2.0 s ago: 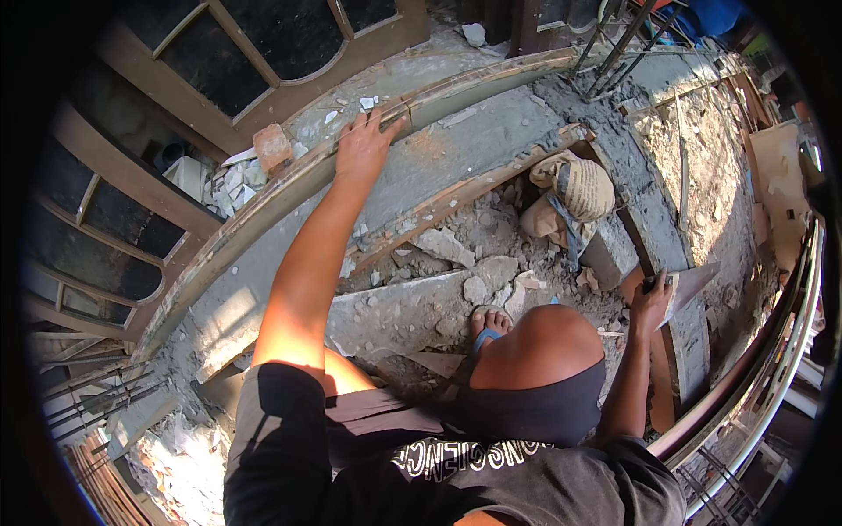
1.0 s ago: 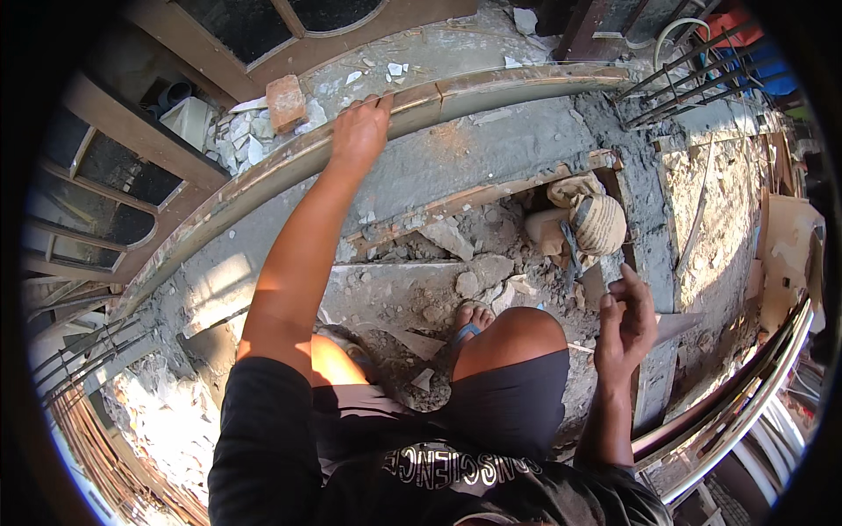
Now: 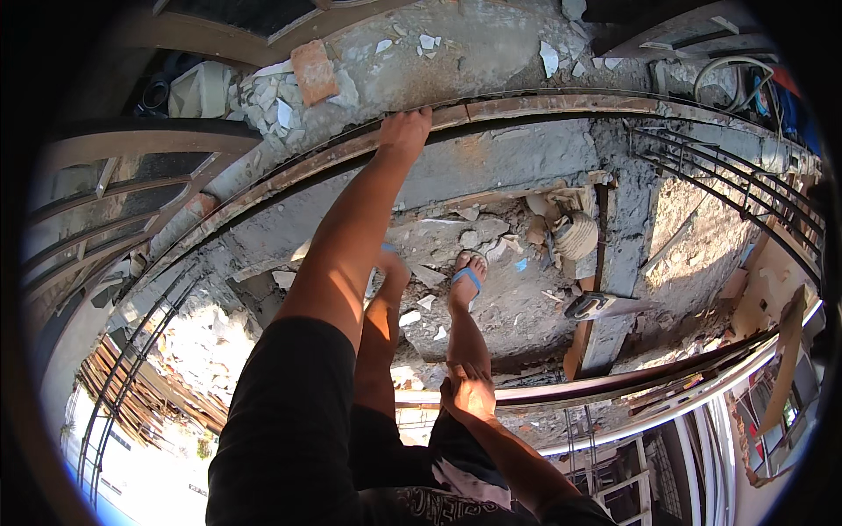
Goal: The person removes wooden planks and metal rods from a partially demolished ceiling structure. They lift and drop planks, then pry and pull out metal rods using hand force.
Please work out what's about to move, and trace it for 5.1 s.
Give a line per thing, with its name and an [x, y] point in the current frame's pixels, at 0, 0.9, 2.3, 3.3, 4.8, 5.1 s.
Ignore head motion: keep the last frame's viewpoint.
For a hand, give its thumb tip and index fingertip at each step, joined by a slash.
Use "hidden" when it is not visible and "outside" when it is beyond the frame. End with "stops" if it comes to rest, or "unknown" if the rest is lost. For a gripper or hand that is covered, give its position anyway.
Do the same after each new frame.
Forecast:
left hand: [410, 130]/[420, 112] [404, 130]/[406, 116] [432, 170]/[423, 134] [294, 336]/[296, 328] [342, 422]/[340, 421] [343, 423]/[342, 420]
right hand: [446, 381]/[452, 363] [410, 385]/[419, 375] [430, 393]/[439, 382] [461, 348]/[463, 334] [444, 85]/[476, 89] [439, 81]/[475, 95]

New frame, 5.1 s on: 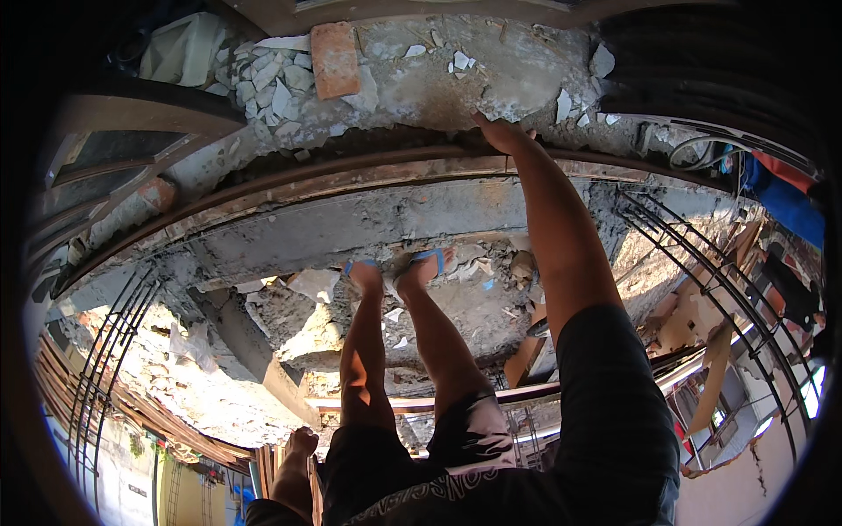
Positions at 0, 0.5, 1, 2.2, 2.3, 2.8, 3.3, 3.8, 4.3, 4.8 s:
long wooden formwork plank: [289, 185] [289, 185] [289, 185] [272, 193] [269, 194] [219, 208] [211, 214] [244, 202] [207, 216] [193, 64]
left hand: [316, 437]/[312, 433] [314, 433]/[309, 429] [314, 430]/[309, 426] [374, 190]/[354, 167] [371, 195]/[354, 169] [363, 184]/[358, 168] [347, 197]/[346, 186] [334, 188]/[337, 171] [317, 279]/[299, 252] [284, 468]/[274, 459]
right hand: [470, 109]/[491, 126] [476, 107]/[496, 124] [469, 134]/[486, 130] [461, 154]/[476, 147] [467, 148]/[482, 145] [448, 171]/[442, 138] [449, 176]/[446, 141] [425, 187]/[434, 153] [420, 158]/[435, 137] [391, 441]/[359, 413]

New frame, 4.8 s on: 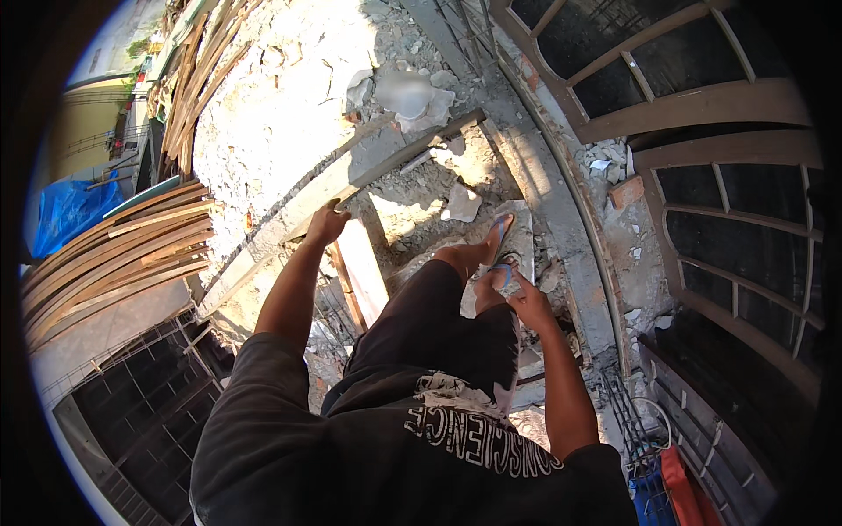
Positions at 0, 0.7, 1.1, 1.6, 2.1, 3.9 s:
long wooden formwork plank: [533, 105] [533, 105] [533, 105] [533, 105] [533, 105] outside
left hand: [349, 213]/[339, 200] [337, 289]/[336, 297] [219, 282]/[222, 289] [233, 139]/[237, 138] outside outside
right hand: [509, 298]/[515, 270] [293, 107]/[301, 86] [385, 87]/[399, 80] outside outside outside

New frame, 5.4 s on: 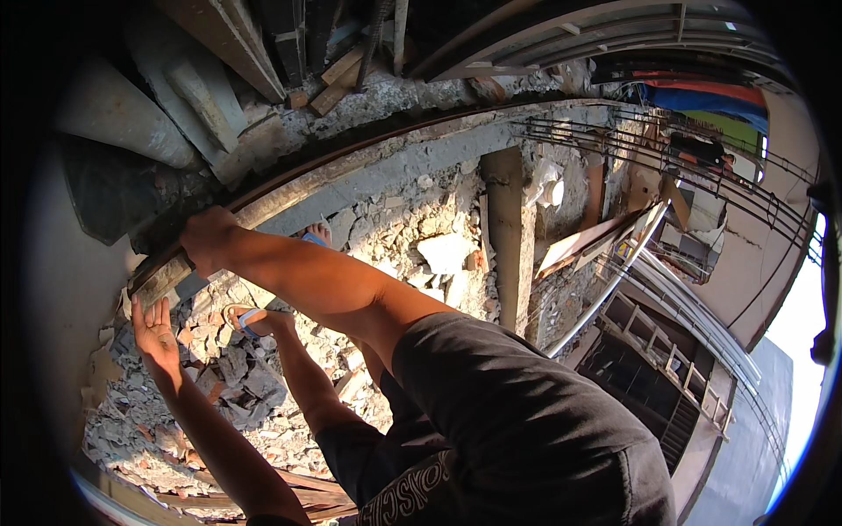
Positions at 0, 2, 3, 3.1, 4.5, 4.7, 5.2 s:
long wooden formwork plank: [309, 178] [383, 223] [570, 197] [584, 184] hidden hidden [811, 372]
left hand: [133, 307]/[138, 292] [150, 398]/[151, 364] unknown
right hand: [205, 268]/[201, 254] [306, 434]/[290, 404] unknown

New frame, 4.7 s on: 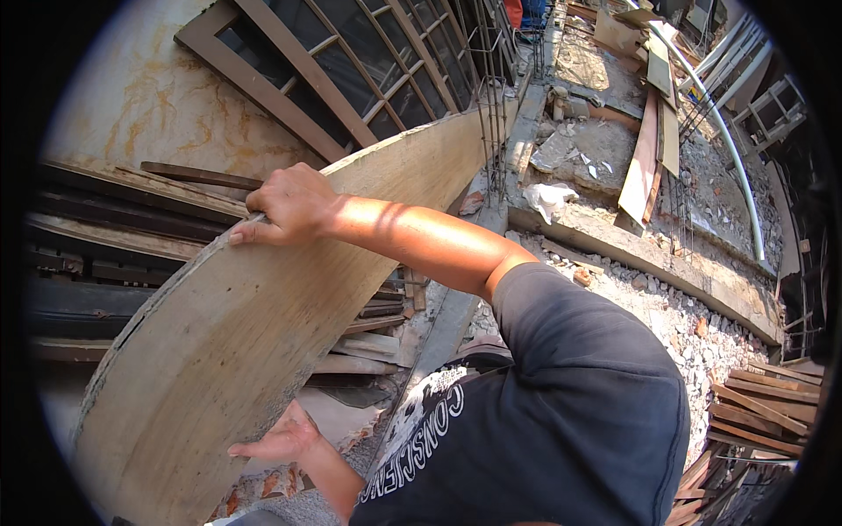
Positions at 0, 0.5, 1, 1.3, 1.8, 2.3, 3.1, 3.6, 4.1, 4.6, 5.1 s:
long wooden formwork plank: [322, 270] [337, 343] [342, 342] [362, 332] [354, 326] [348, 388] [442, 269] [448, 260] [450, 256] [444, 276] [454, 265]
left hand: [229, 452]/[228, 398] [297, 480]/[287, 430] [298, 480]/[289, 434] [301, 479]/[296, 441] [306, 487]/[296, 442] [328, 488]/[318, 452] [424, 340]/[411, 334] [420, 347]/[412, 341] [421, 355]/[408, 346] [416, 364]/[409, 355] [430, 361]/[418, 352]
right hand: [236, 245]/[273, 217] [305, 340]/[318, 301] [304, 345]/[317, 304] [363, 327]/[320, 286] [412, 241]/[393, 219] [415, 254]/[397, 246] [439, 320]/[429, 317] [459, 232]/[468, 229] [455, 232]/[468, 230] [449, 245]/[458, 242] [462, 237]/[473, 232]

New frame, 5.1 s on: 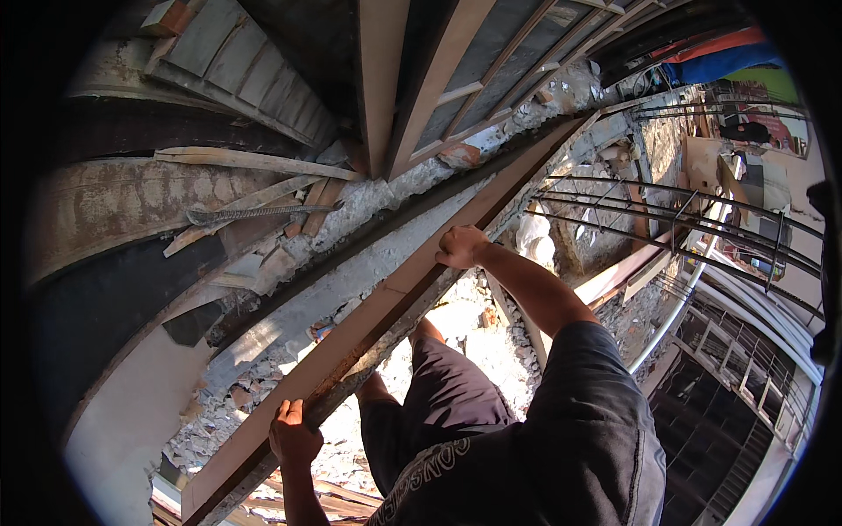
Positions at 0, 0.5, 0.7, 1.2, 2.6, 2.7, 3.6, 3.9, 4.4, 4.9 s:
long wooden formwork plank: [401, 300] [380, 285] [383, 293] [397, 291] [479, 297] [482, 302] [441, 284] [460, 259] [438, 269] [414, 296]
left hand: [309, 427]/[294, 398] [285, 393]/[281, 373] [294, 407]/[288, 387] [287, 418]/[283, 403] [344, 509]/[314, 470] outside/[315, 483] [292, 457]/[281, 423] [296, 429]/[287, 405] [295, 407]/[283, 390] [297, 425]/[290, 401]
right hand: [437, 255]/[452, 254] [409, 247]/[422, 242] [415, 256]/[427, 248] [414, 251]/[422, 239] [500, 217]/[512, 217] [501, 216]/[513, 216] [446, 238]/[449, 213] [436, 293]/[434, 254] [446, 300]/[434, 273] [462, 293]/[436, 249]

